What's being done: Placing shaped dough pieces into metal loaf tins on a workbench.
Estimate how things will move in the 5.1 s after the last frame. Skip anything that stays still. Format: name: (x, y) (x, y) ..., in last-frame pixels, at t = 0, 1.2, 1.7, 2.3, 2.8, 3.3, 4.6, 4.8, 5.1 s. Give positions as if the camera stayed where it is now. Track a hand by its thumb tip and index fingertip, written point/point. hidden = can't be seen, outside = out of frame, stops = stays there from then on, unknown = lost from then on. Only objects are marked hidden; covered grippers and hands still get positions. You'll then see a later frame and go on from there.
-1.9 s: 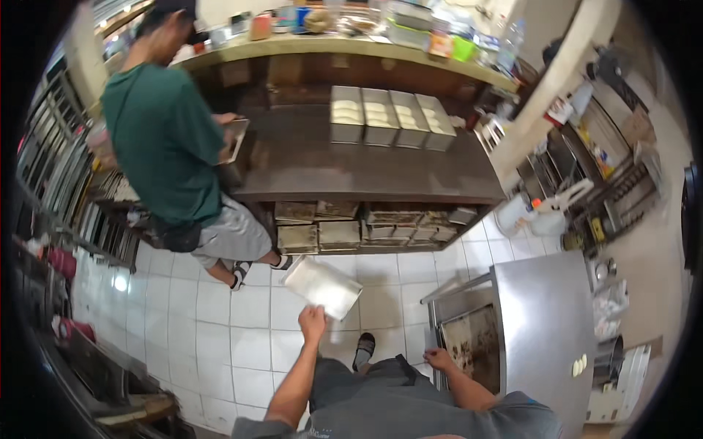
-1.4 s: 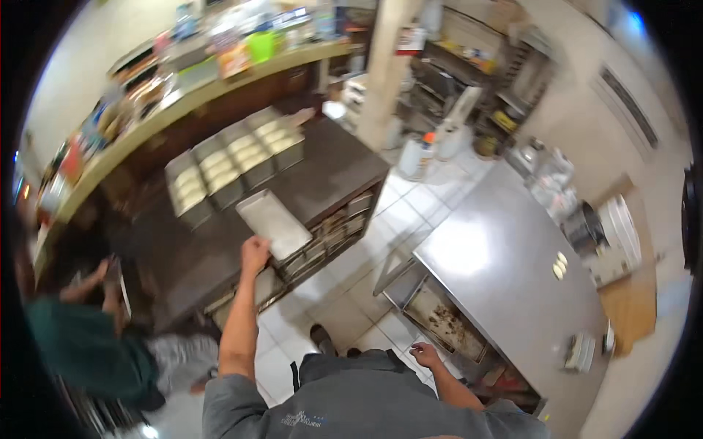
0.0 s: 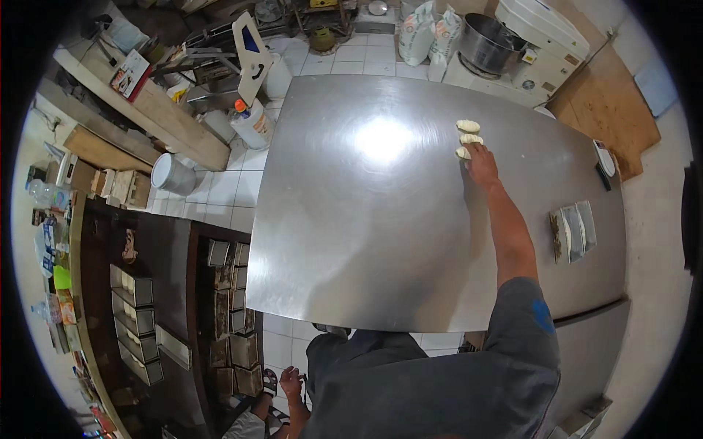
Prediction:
shaped dough piece: (466, 153) (226, 302) (181, 353) stops
shaped dough piece: (471, 139) (471, 139) (471, 139) (471, 139) (471, 139) (464, 133) (181, 328) (170, 345) (178, 342)
left hand: (296, 370)/(293, 367) (304, 375)/(306, 375) (309, 401)/(311, 400) (307, 395)/(308, 394) (284, 373)/(282, 371) (283, 351)/(278, 347) (293, 377)/(294, 377) (304, 393)/(306, 392) (309, 394)/(311, 393)
right hand: (472, 163)/(466, 146) (235, 303)/(224, 295) (184, 348)/(178, 349) (186, 349)/(177, 351) (299, 223)/(292, 215) (472, 140)/(467, 123) (184, 329)/(177, 326) (173, 345)/(167, 344) (180, 342)/(175, 342)

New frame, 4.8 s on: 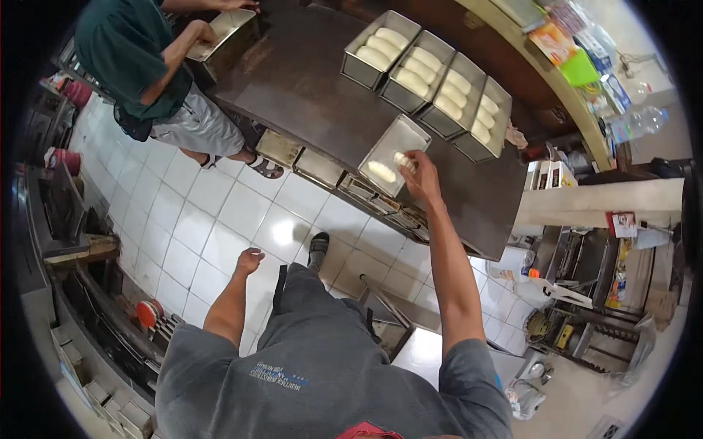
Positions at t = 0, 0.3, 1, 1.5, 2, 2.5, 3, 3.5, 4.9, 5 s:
shaped dough piece: (403, 161) (391, 151) (397, 158) stops
shaped dough piece: outside outside outside outside outside outside (467, 294) (415, 137) (404, 144) (404, 144)
left hand: (263, 256)/(261, 254) (260, 260)/(259, 259) (287, 247)/(285, 244) (331, 280)/(332, 275) (320, 290)/(320, 280) (269, 280)/(265, 272) (277, 263)/(278, 259) (242, 261)/(245, 259) (353, 192)/(352, 195) (361, 195)/(359, 201)
right hand: (404, 170)/(407, 158) (392, 158)/(394, 147) (430, 231)/(437, 218) (438, 418)/(446, 419) outside (438, 428)/(441, 427) (460, 300)/(470, 288) (412, 146)/(415, 131) (408, 228)/(409, 223) (399, 230)/(400, 225)

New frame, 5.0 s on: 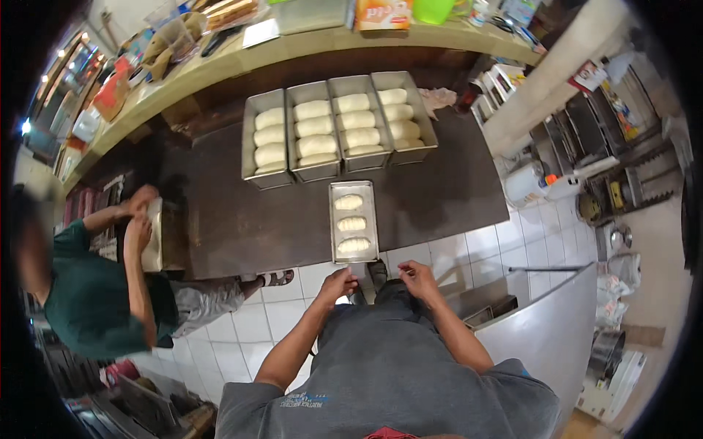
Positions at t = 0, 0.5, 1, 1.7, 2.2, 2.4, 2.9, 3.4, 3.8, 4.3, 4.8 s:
shallow metal baking tray: (353, 222) (350, 220) (438, 207) (587, 242) (615, 204) (621, 186) (624, 156) (613, 146) stops
shaped dough piece: (354, 245) (347, 243) (424, 230) (578, 244) (608, 204) (616, 188) (622, 162) (614, 152) stops
shaped dough piece: (351, 224) (347, 222) (434, 210) (587, 242) (614, 204) (621, 186) (623, 155) (612, 144) stops
shaped dough piece: (348, 202) (344, 200) (439, 189) (590, 239) (618, 204) (624, 184) (623, 149) (609, 136) stops
left hand: (351, 273)/(355, 275) (341, 254)/(343, 254) (398, 239)/(396, 232) (561, 237)/(557, 240) (596, 203)/(593, 205) (605, 189)/(602, 191) (617, 162)/(616, 165) (610, 155)/(608, 158) (611, 157)/(609, 160) (623, 176)/(618, 176) (630, 190)/(625, 187)
right hand: (402, 274)/(401, 268) (418, 294)/(418, 287) (465, 274)/(466, 268) (525, 337)/(525, 335) (583, 275)/(582, 275) (588, 257)/(587, 257) (605, 247)/(604, 247) (617, 244)/(615, 245) (623, 215)/(622, 215) (631, 181)/(628, 174) (624, 187)/(617, 178)

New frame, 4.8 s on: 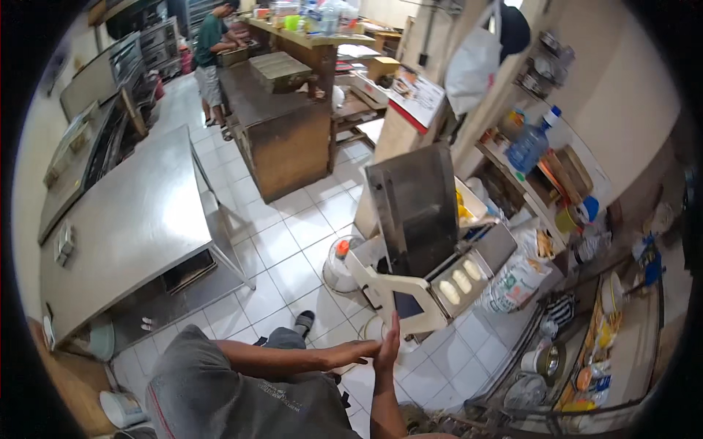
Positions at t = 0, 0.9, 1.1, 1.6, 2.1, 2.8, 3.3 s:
left hand: (377, 342)/(387, 345) (231, 173)/(253, 171) (226, 138)/(248, 133) (239, 35)/(251, 37) (259, 19)/(270, 24) (222, 22)/(225, 28) (221, 143)/(221, 145)
right hand: (381, 333)/(391, 313) (220, 183)/(225, 165) (234, 171)/(237, 149) (319, 193)/(319, 195) (327, 179)/(327, 181) (312, 160)/(313, 163) (313, 95)/(328, 94)

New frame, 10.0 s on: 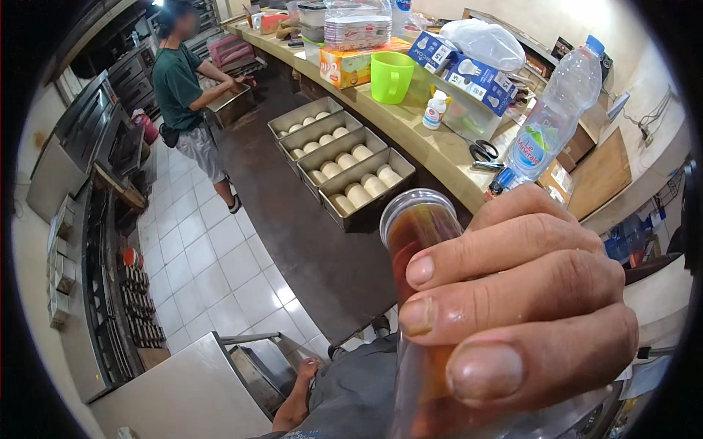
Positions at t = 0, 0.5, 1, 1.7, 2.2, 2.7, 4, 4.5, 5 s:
glass of dark tea: (450, 318) (448, 326) (380, 279) (436, 248) (422, 241) (477, 123) (487, 114) (470, 121) (470, 121)
right hand: (441, 352)/(523, 248) (551, 334)/(600, 239) (367, 318)/(368, 247) (421, 251)/(439, 232) (410, 258)/(432, 208) (470, 90)/(497, 66) (491, 81)/(537, 78) (315, 255)/(313, 229) (285, 375)/(262, 357)

